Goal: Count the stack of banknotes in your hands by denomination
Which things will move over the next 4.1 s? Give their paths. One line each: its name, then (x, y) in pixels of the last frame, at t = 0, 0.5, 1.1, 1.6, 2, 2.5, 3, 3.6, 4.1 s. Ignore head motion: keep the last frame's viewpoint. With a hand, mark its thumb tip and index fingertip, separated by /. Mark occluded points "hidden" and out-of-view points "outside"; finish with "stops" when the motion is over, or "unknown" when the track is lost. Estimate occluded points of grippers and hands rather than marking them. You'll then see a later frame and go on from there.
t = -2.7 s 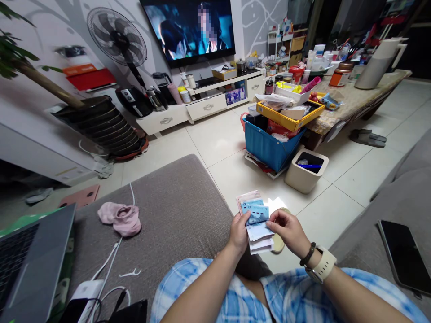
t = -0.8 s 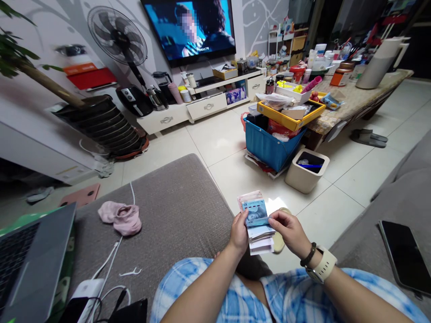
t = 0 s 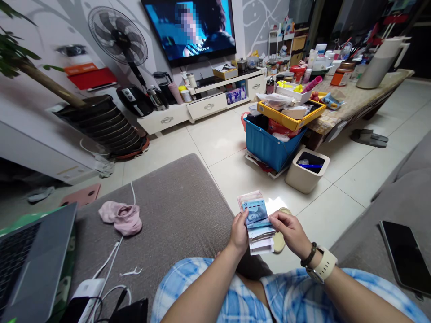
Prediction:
right hand: (272, 219)/(271, 227) (267, 223)/(273, 218) (270, 219)/(273, 223) (271, 219)/(272, 224) (270, 219)/(271, 224) (270, 221)/(270, 224) (270, 222)/(268, 225) (270, 223)/(268, 229) (270, 222)/(269, 230)

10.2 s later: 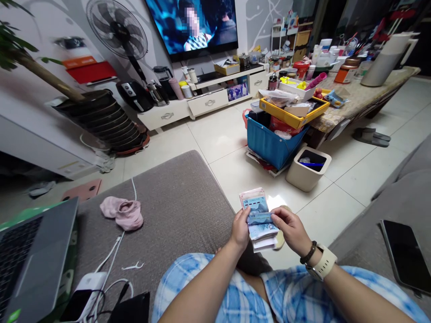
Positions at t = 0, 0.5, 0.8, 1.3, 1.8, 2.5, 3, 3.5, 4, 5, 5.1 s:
left hand: (251, 206)/(254, 208) (254, 209)/(255, 208) (258, 211)/(258, 207) (253, 208)/(256, 209) (252, 207)/(255, 209) (251, 206)/(255, 206) (251, 206)/(254, 207) (251, 206)/(255, 207) (251, 206)/(255, 207) (258, 211)/(259, 206) (257, 211)/(260, 206)
right hand: (272, 216)/(270, 219) (271, 218)/(271, 221) (270, 218)/(276, 209) (272, 215)/(275, 222) (271, 216)/(273, 220) (272, 217)/(271, 220) (272, 218)/(270, 221) (274, 217)/(273, 225) (275, 216)/(270, 224) (271, 215)/(274, 219) (272, 215)/(274, 222)

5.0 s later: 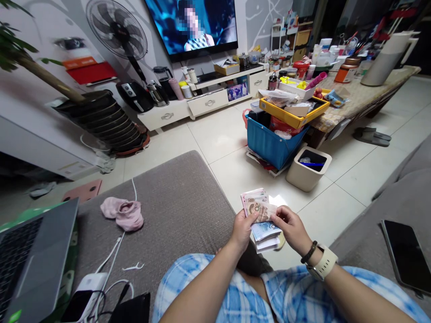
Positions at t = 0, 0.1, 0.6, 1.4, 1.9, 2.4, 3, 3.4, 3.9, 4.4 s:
left hand: (258, 212)/(259, 206) (258, 211)/(260, 206) (251, 208)/(254, 210) (252, 207)/(255, 210) (252, 208)/(254, 211) (252, 208)/(254, 210) (250, 206)/(253, 207) (254, 208)/(255, 205) (261, 213)/(261, 207) (252, 207)/(255, 207)
right hand: (272, 215)/(274, 219) (272, 216)/(275, 222) (272, 217)/(273, 222) (272, 218)/(271, 221) (272, 217)/(271, 220) (274, 217)/(272, 222) (275, 219)/(271, 221) (271, 222)/(274, 221) (276, 212)/(276, 207) (276, 213)/(275, 213)

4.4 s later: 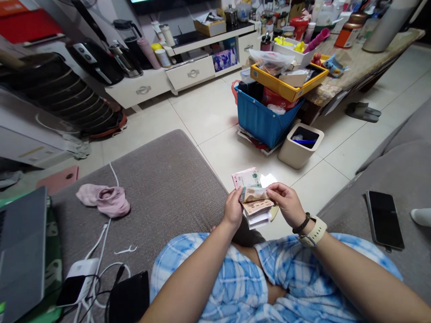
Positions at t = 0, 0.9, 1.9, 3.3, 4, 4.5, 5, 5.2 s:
stack of banknotes: (253, 198) (251, 199) (254, 200) (252, 199) (252, 198) (256, 201) (254, 205) (250, 211)
left hand: (243, 187)/(247, 186) (241, 188)/(245, 186) (251, 193)/(253, 187) (242, 187)/(246, 190) (246, 190)/(248, 187) (254, 194)/(254, 190) (244, 194)/(248, 195) (240, 198)/(244, 198)
right hand: (268, 191)/(267, 192) (268, 193)/(267, 197) (269, 190)/(269, 194) (270, 190)/(269, 196) (265, 197)/(268, 194) (268, 190)/(270, 196) (268, 194)/(270, 202) (267, 205)/(267, 211)

